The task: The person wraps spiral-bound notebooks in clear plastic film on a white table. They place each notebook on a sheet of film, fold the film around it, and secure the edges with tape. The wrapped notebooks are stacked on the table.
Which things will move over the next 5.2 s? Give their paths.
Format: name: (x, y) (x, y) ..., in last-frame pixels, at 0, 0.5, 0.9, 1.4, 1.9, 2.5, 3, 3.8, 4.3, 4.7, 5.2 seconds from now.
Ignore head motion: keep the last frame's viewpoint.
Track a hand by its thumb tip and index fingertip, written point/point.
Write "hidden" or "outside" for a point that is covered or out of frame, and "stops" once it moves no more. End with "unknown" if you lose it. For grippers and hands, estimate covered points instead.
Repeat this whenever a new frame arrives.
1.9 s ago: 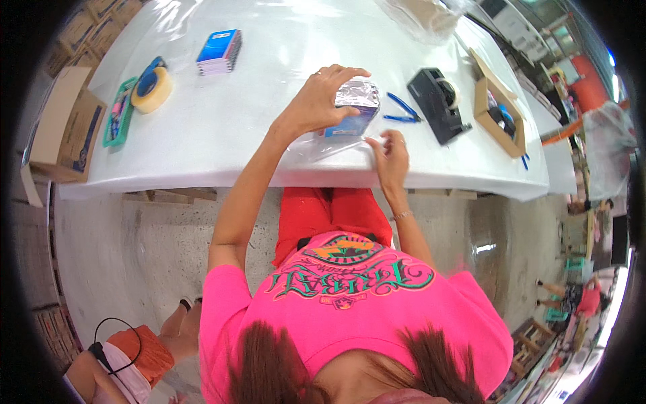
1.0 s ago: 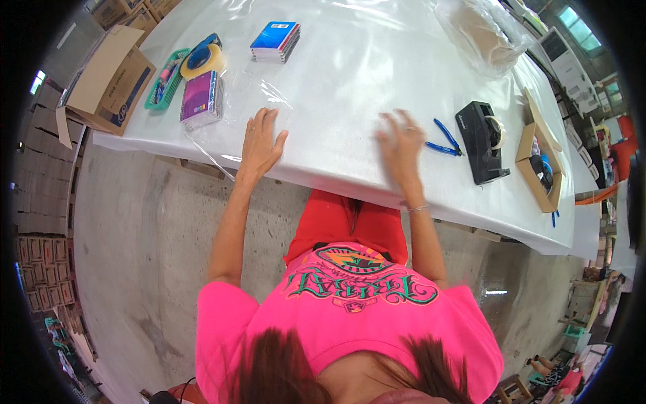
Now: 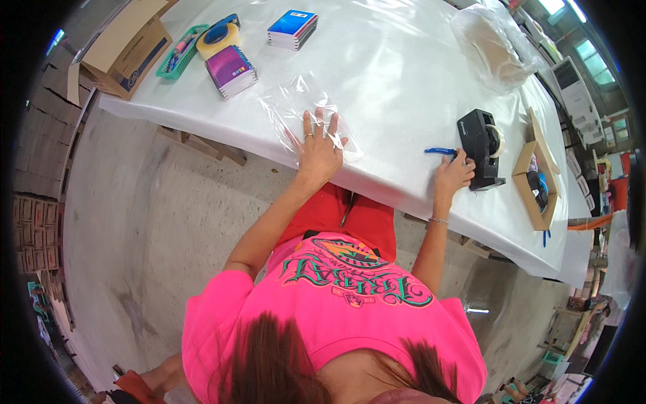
purple-covered notebook stack in clear film: (231, 71) (231, 71) (242, 72) (241, 66) (238, 67) (257, 67) (252, 67) (256, 57) (257, 53) (259, 57) (260, 59)
clear plastic film sheet: (306, 119) (332, 130) (329, 134) (291, 148) (322, 138) (315, 178) (326, 168) (299, 159) (290, 153) (292, 155) (284, 155)
left hand: (344, 140)/(331, 113) (316, 140)/(314, 113) (251, 95)/(242, 70) (241, 90)/(237, 66) (247, 86)/(244, 65) (260, 92)/(263, 67) (276, 94)/(288, 70) (286, 91)/(283, 90) (289, 88)/(285, 86) (289, 95)/(286, 88) (287, 96)/(286, 88)
right hand: (446, 155)/(459, 148) (369, 124)/(371, 104) (374, 134)/(372, 116) (349, 140)/(339, 118) (381, 160)/(375, 141) (369, 215)/(359, 202) (386, 178)/(395, 147) (292, 101)/(296, 105) (292, 104)/(297, 106) (297, 100)/(299, 106) (292, 101)/(290, 110)

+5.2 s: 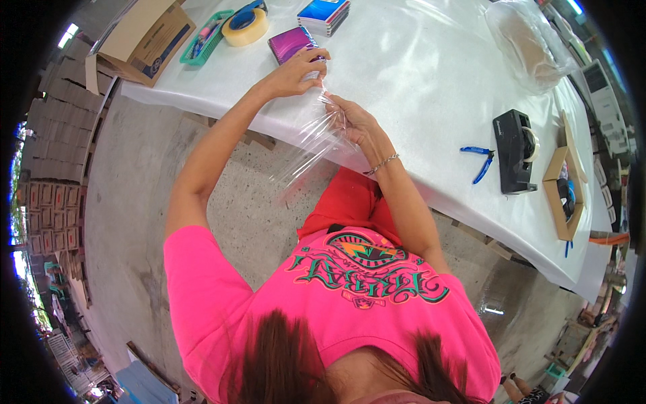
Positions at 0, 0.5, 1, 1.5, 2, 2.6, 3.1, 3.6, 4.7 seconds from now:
purple-covered notebook stack in clear film: (294, 47) (288, 43) (290, 53) (295, 57) (305, 60) (372, 116) (431, 108) (438, 114) (438, 119)
clear plastic film sheet: (318, 146) (307, 170) (386, 176) (393, 190) (363, 197) (374, 204) stops
left hand: (320, 84)/(320, 76) (312, 76)/(314, 69) (290, 34)/(294, 17) (265, 70)/(319, 41) (283, 81)/(324, 41) (370, 159)/(370, 78) (410, 131)/(443, 78) (435, 114)/(431, 91) (436, 98)/(443, 95)
right hand: (326, 90)/(324, 99) (317, 110)/(317, 119) (407, 117)/(414, 136) (412, 168)/(413, 165) (391, 192)/(393, 192) (376, 222)/(383, 203) (435, 131)/(451, 84) (437, 127)/(460, 110) (448, 120)/(452, 97)

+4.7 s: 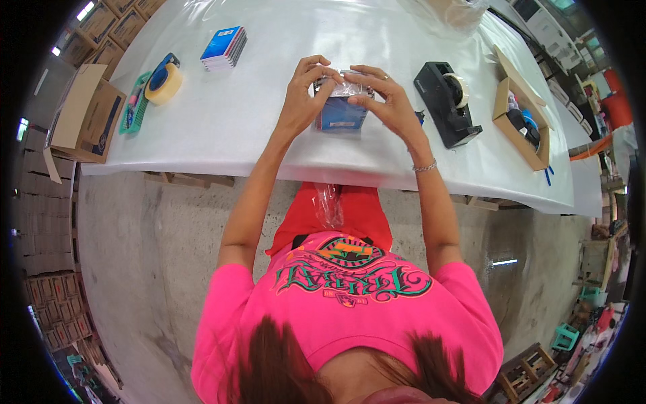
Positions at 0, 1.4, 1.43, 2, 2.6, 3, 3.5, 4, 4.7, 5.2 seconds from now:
purple-covered notebook stack in clear film: (342, 104) (348, 99) (348, 99) (351, 99) (350, 98) (352, 97) (353, 99) (348, 97) (210, 108) (169, 112)
strip of clear tape: hidden (478, 130) (481, 131) (467, 133) (353, 81) (360, 89) (359, 102) hidden hidden hidden
left hand: (333, 85)/(340, 79) (341, 96)/(344, 89) (341, 97)/(344, 89) (347, 100)/(350, 94) (350, 101)/(354, 94) (350, 100)/(361, 83) (350, 105)/(363, 85) (348, 104)/(341, 65) (210, 134)/(201, 106) (304, 197)/(302, 181)
right hand: (351, 100)/(349, 77) (485, 122)/(480, 129) (487, 124)/(481, 130) (467, 136)/(464, 142) (357, 78)/(370, 93) (364, 89)/(374, 103) (359, 102)/(381, 111) (358, 94)/(363, 67) (336, 215)/(340, 198) (338, 209)/(334, 195)

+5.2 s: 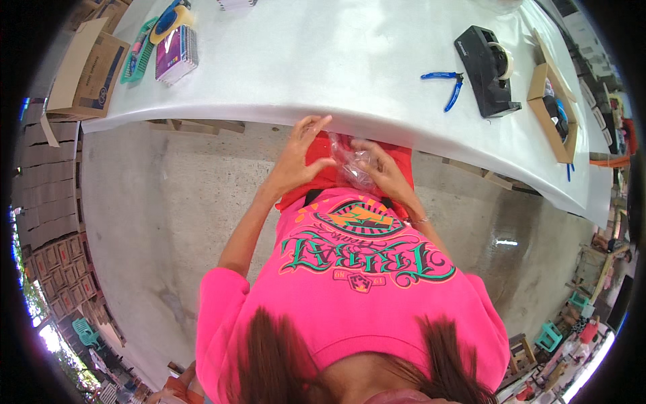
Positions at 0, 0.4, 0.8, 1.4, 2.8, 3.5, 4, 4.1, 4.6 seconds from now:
blue-covered spiral notebook stack: (237, 3) (237, 3) (237, 3) (237, 3) (237, 3) (237, 3) outside outside outside
clear plastic film sheet: (352, 162) (348, 105) (350, 69) (349, 91) (342, 59) (327, 57) (321, 68) (299, 72) (307, 65)
left hand: (325, 147)/(324, 129) (319, 63)/(328, 59) (317, 42)/(306, 24) (363, 58)/(350, 50) (341, 54)/(328, 33) (370, 68)/(343, 33) (398, 83)/(406, 56) (391, 84)/(398, 57) (401, 81)/(411, 62)
right hand: (359, 163)/(356, 147) (395, 87)/(389, 79) (420, 30)/(414, 31) (396, 48)/(417, 38) (398, 75)/(403, 53) outside outside outside outside

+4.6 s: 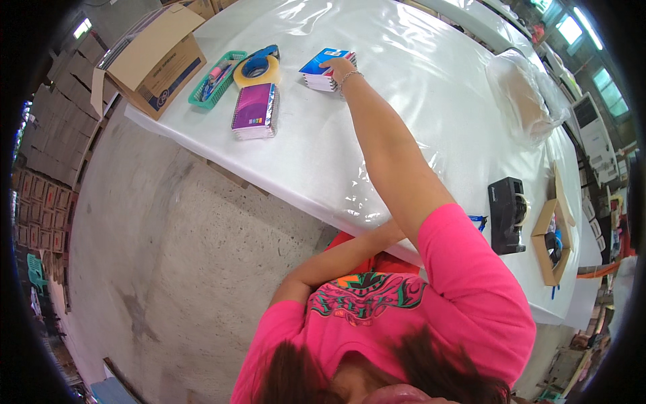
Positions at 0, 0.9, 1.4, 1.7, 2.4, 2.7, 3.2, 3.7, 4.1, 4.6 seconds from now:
blue-covered spiral notebook stack: (327, 69) (449, 172) (434, 175) (428, 177) (394, 178) (396, 178) stops
clear plastic film sheet: (368, 182) (391, 191) (391, 199) (386, 194) (380, 213) stops
left hand: (436, 214)/(447, 199) (428, 204)/(432, 188) (403, 173)/(407, 149) (389, 168)/(386, 148) (373, 151)/(372, 138) (389, 163)/(382, 148) (389, 166)/(380, 144) (372, 207)/(376, 164) (373, 205)/(377, 163) (345, 186)/(319, 142)
right hand: (312, 67)/(325, 64) (460, 178)/(445, 169) (444, 177)/(433, 170) (433, 180)/(425, 171) (394, 177)/(391, 172) (397, 177)/(405, 176) (413, 176)/(412, 166) (400, 217)/(419, 186) (401, 214)/(418, 185) (433, 205)/(457, 183)

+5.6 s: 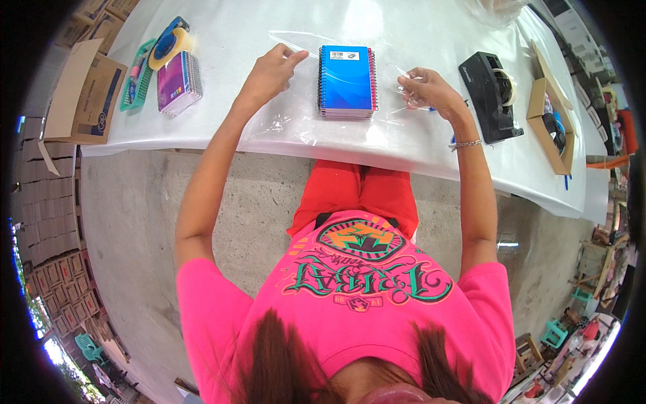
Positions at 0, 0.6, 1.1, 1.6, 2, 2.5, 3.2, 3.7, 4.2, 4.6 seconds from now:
clear plastic film sheet: (341, 119) (348, 116) (351, 109) (348, 105) (353, 102) (354, 100) (347, 93) stops
strip of clear tape: hidden hidden hidden hidden hidden hidden hidden (516, 129) (537, 161) (360, 67)
left hand: (305, 51)/(296, 59) (343, 50)/(334, 52) (332, 83)/(337, 60) (354, 101)/(354, 58) (353, 100)/(354, 56) (357, 100)/(354, 55) (344, 87)/(337, 66) (344, 85)/(337, 65) (348, 86)/(341, 63) (347, 90)/(342, 62)
right hand: (399, 72)/(403, 79) (366, 58)/(371, 65) (367, 62)/(373, 66) (367, 58)/(372, 69) (381, 72)/(369, 71) (368, 87)/(360, 62) (501, 98)/(505, 91) (525, 123)/(521, 126) (529, 153)/(533, 160) (367, 71)/(374, 72)

